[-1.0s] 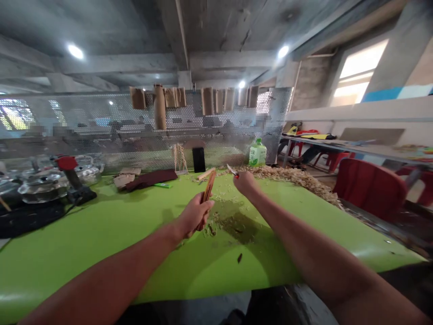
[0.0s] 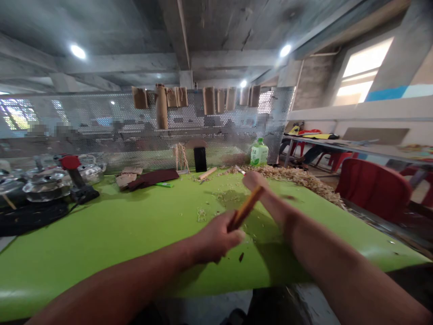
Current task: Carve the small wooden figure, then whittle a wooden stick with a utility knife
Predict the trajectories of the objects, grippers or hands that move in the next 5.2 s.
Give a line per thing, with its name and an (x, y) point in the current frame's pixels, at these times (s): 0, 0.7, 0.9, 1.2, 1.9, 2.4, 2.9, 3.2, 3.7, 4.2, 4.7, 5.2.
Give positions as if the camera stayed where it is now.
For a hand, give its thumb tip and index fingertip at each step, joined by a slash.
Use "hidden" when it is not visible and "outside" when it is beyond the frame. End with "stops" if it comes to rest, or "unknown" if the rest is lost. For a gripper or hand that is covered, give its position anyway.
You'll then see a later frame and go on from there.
flat wooden stick: (242, 213) (208, 194) (209, 195) (207, 192) (206, 188) (207, 190) (224, 197) (206, 193) (208, 191) (227, 198) (207, 191) (211, 193)
red utility knife: (245, 174) (241, 180) (240, 182) (236, 182) (222, 189) (217, 191) (260, 173) (227, 183) (218, 191) (256, 174) (217, 190) (223, 185)
left hand: (239, 226)/(239, 214) (209, 196)/(219, 187) (208, 197)/(219, 187) (213, 193)/(213, 192) (214, 193)/(211, 192) (213, 195)/(212, 195) (225, 206)/(225, 205) (212, 198)/(211, 195) (213, 199)/(212, 198) (230, 212)/(230, 206) (213, 199)/(212, 197) (216, 201)/(216, 199)
right hand: (244, 180)/(243, 182) (232, 180)/(228, 176) (230, 180)/(225, 176) (227, 182)/(223, 179) (221, 194)/(218, 194) (220, 192)/(219, 196) (254, 177)/(253, 177) (226, 186)/(223, 186) (220, 191)/(220, 194) (252, 176)/(251, 178) (218, 193)/(217, 196) (223, 186)/(223, 188)

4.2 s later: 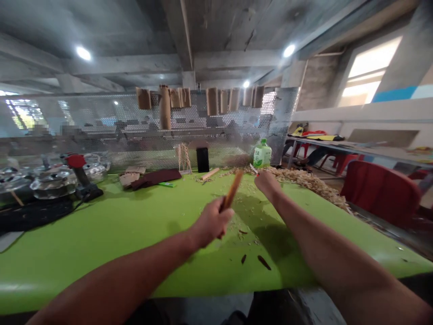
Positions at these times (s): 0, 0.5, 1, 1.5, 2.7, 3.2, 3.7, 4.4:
flat wooden stick: (229, 199) (208, 191) (212, 193) (213, 196) (216, 196) (215, 194) (233, 201) (214, 197)
red utility knife: (257, 174) (219, 191) (225, 185) (245, 174) (246, 173) (228, 181) (250, 173) (237, 184)
left hand: (232, 212)/(232, 207) (215, 199)/(214, 197) (217, 201)/(218, 200) (220, 203)/(220, 199) (223, 205)/(224, 196) (220, 206)/(221, 198) (231, 216)/(233, 204) (209, 207)/(211, 202)
right hand: (254, 177)/(252, 178) (220, 193)/(218, 196) (224, 186)/(224, 189) (243, 179)/(243, 179) (246, 178)/(244, 179) (229, 185)/(228, 186) (248, 179)/(247, 180) (225, 188)/(227, 191)

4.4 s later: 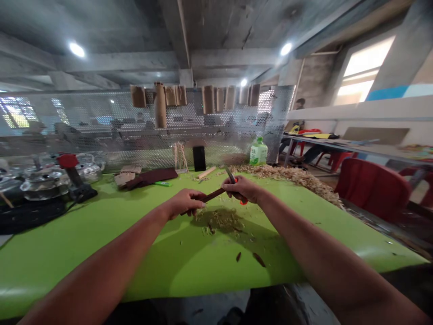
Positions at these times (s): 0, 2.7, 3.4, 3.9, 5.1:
flat wooden stick: (211, 196) (209, 189) (211, 188) (212, 191) (226, 196)
red utility knife: (234, 183) (241, 175) (222, 190) hidden (252, 174)
left hand: (205, 207)/(208, 201) (218, 198)/(215, 192) (218, 201)/(217, 192) (218, 204)/(219, 196) (231, 214)/(231, 198)
right hand: (222, 187)/(224, 190) (240, 179)/(238, 180) (224, 190)/(224, 193) unknown

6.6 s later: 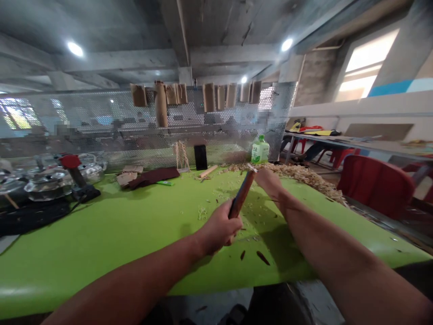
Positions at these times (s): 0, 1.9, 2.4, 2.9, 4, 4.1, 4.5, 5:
flat wooden stick: (239, 199) (216, 189) (215, 189) (230, 195) (209, 184) (207, 183) (211, 184) (236, 194)
red utility knife: (256, 172) (239, 177) (227, 184) hidden (221, 189) (218, 191) (222, 189) (222, 188)
left hand: (238, 219)/(237, 205) (224, 202)/(222, 194) (224, 202)/(219, 195) (239, 217)/(238, 204) (217, 197)/(212, 190) (216, 196)/(211, 189) (221, 196)/(216, 191) (242, 217)/(241, 203)
right hand: (254, 177)/(254, 178) (239, 178)/(238, 180) (228, 186)/(227, 188) unknown

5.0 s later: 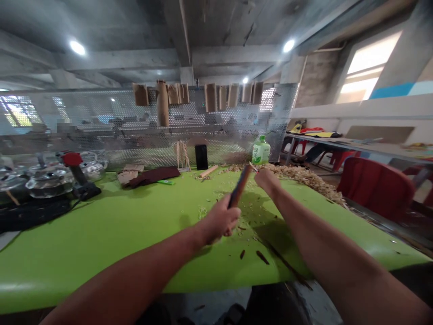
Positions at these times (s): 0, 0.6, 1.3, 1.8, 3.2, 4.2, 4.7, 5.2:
flat wooden stick: (236, 194) (212, 184) (217, 188) (251, 208) (248, 205) (217, 191) (209, 176) (209, 180)
red utility knife: (222, 189) (222, 188) (228, 184) hidden (262, 170) (240, 182) (235, 180) (236, 181)
left hand: (243, 217)/(242, 203) (222, 198)/(216, 192) (228, 200)/(224, 194) (244, 227)/(244, 211) (246, 220)/(247, 208) (222, 194)/(218, 202) (213, 185)/(211, 186) (216, 192)/(213, 189)

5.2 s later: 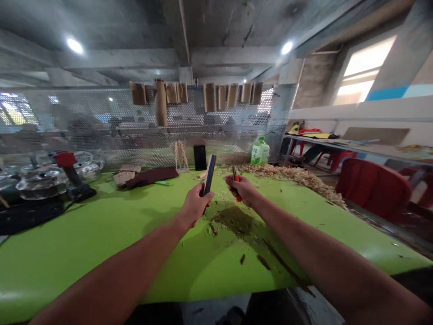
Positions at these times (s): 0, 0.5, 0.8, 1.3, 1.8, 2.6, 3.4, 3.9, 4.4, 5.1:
flat wooden stick: (208, 181) (220, 192) (221, 192) (204, 184) (214, 186) (209, 185) (208, 185) (213, 186) (222, 195) (211, 189)
red utility knife: (236, 182) (237, 178) (236, 188) (232, 187) (228, 188) (220, 190) (222, 190) (223, 188) (257, 170) (222, 189)
left hand: (215, 193)/(212, 190) (224, 201)/(222, 201) (221, 199)/(222, 199) (205, 183)/(210, 186) (216, 189)/(217, 195) (216, 196)/(214, 192) (215, 193)/(212, 192) (218, 194)/(218, 192) (228, 204)/(229, 199) (216, 193)/(217, 194)
right hand: (225, 180)/(226, 181) (228, 174)/(229, 178) (227, 175)/(222, 178) (218, 183)/(222, 186) (214, 185)/(221, 190) (222, 194)/(220, 195) (223, 193)/(222, 195) (225, 189)/(225, 192) (256, 176)/(255, 177) (224, 192)/(224, 194)

